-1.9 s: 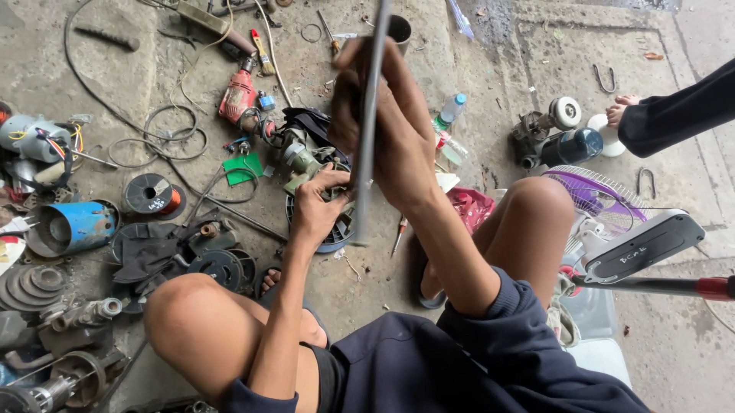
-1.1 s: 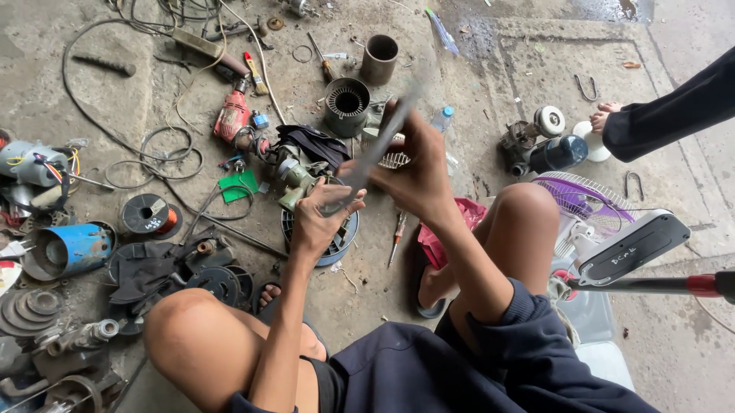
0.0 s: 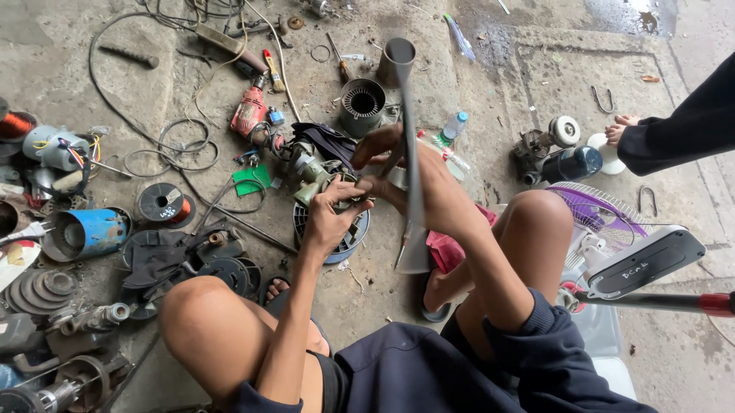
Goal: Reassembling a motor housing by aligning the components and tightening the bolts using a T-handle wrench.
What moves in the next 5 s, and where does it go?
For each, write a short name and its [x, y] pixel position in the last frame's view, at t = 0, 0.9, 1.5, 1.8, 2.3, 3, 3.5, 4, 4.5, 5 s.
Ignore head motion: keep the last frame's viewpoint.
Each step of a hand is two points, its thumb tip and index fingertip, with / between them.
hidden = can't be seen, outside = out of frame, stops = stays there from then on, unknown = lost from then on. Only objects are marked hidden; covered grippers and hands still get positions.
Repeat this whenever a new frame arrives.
dark metal T-handle wrench: [409, 161] [439, 125] [471, 153] [456, 154] [435, 171] [439, 195] [421, 198] [428, 197] [417, 185] [415, 185]
left hand: [373, 204]/[368, 195] [342, 189]/[352, 176] [347, 202]/[345, 196] [335, 213]/[339, 197] [343, 227]/[341, 208] [350, 235]/[339, 204] [350, 234]/[339, 203] [346, 236]/[340, 203] [343, 252]/[342, 207] [342, 256]/[342, 207]
right hand: [355, 181]/[361, 155] [401, 127]/[409, 122] [457, 141]/[460, 142] [436, 152]/[431, 173] [437, 162]/[434, 172] [451, 176]/[451, 188] [419, 188]/[414, 201] [424, 190]/[422, 206] [413, 178]/[421, 200] [407, 184]/[417, 203]

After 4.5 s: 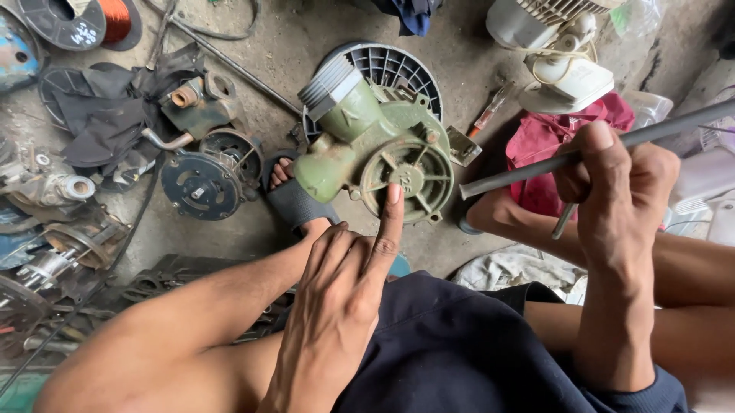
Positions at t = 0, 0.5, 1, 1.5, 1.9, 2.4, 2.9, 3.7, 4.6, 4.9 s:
dark metal T-handle wrench: [597, 149] [591, 143] [607, 144] [596, 150] [627, 164] [570, 178] [582, 151] [595, 154] [653, 143] outside
left hand: [376, 270]/[397, 188] [373, 273]/[396, 189] [378, 275]/[400, 190] [374, 275]/[399, 192] [426, 332]/[418, 319] [463, 369]/[406, 228] [465, 361]/[415, 230] [460, 367]/[412, 232] [406, 304]/[413, 244] [399, 223]/[424, 222]
right hand: [600, 129]/[583, 189] [571, 134]/[567, 189] [604, 127]/[590, 186] [591, 133]/[559, 169] [662, 141]/[620, 176] [541, 167]/[526, 213] [570, 134]/[551, 195] [605, 128]/[579, 188] [700, 118]/[632, 166] outside

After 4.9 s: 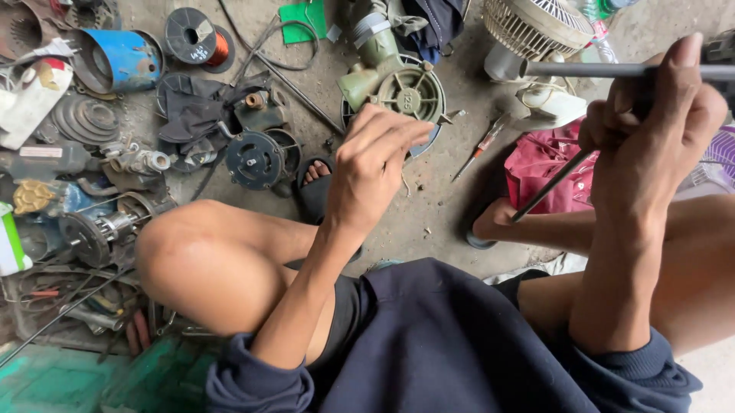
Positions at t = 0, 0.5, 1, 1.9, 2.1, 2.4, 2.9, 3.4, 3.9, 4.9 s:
dark metal T-handle wrench: [637, 86] [713, 94] [705, 88] [689, 86] [678, 87] [682, 85] [689, 80] [690, 80] [692, 83] [702, 76]
left hand: [413, 141]/[429, 128] [419, 120]/[425, 119] [415, 117]/[428, 110] [417, 117]/[423, 113] [418, 118]/[424, 112] [425, 123]/[426, 99] [417, 118]/[423, 112] [423, 117]/[422, 113] [434, 118]/[422, 103] [421, 111]/[420, 110]
right hand: [697, 54]/[646, 100] outside/[707, 95] outside/[688, 92] outside/[671, 110] outside/[662, 103] outside/[665, 101] outside/[669, 101] outside/[671, 91] outside/[676, 107] outside/[673, 91]

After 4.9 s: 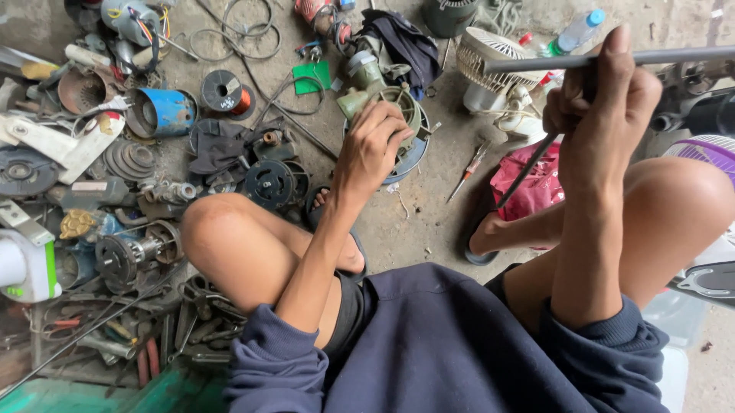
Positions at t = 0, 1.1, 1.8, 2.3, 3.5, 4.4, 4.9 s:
dark metal T-handle wrench: [594, 78] [598, 73] [599, 68] [600, 70] [600, 70] [616, 53] [536, 59]
right hand: [626, 39]/[581, 93] [630, 30]/[577, 96] [631, 24]/[576, 94] [632, 26]/[579, 93] [634, 28]/[579, 95] [665, 20]/[591, 66] outside

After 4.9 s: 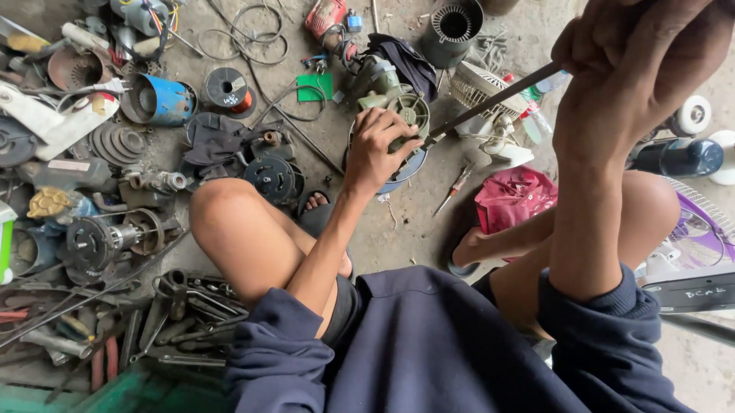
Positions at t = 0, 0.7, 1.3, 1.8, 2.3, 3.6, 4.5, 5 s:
dark metal T-handle wrench: [557, 69] [541, 24] [505, 27] [507, 37] [507, 34] [475, 70] [529, 40] [491, 28]
left hand: [419, 143]/[413, 135] [420, 137]/[415, 131] [417, 137]/[412, 130] [417, 138]/[412, 133] [422, 135]/[414, 129] [418, 137]/[408, 128] stops
right hand: [682, 4]/[632, 19] outside/[533, 9] [494, 56]/[482, 43] [489, 59]/[486, 73] [476, 56]/[483, 60] [534, 51]/[442, 79] [552, 80]/[520, 21] [498, 27]/[498, 1]

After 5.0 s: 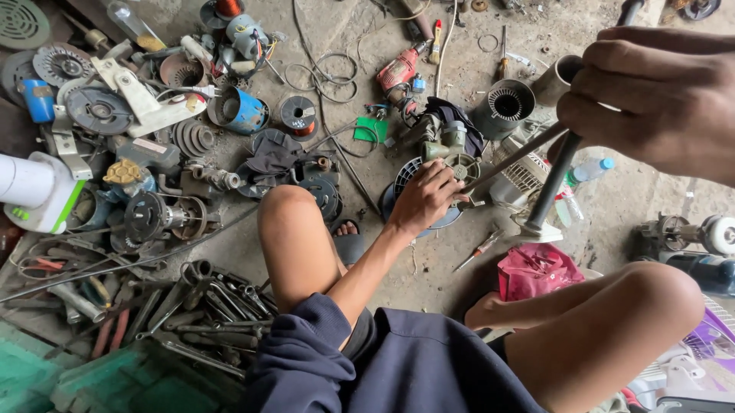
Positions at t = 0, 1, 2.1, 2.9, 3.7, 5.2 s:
dark metal T-handle wrench: [574, 120] [584, 113] [577, 148] [559, 136] [573, 120] [574, 129]
right hand: [579, 122]/[584, 104] [556, 76]/[609, 109] [549, 198]/[536, 119] [517, 175]/[545, 98] [537, 87]/[568, 127] [503, 125]/[581, 118]

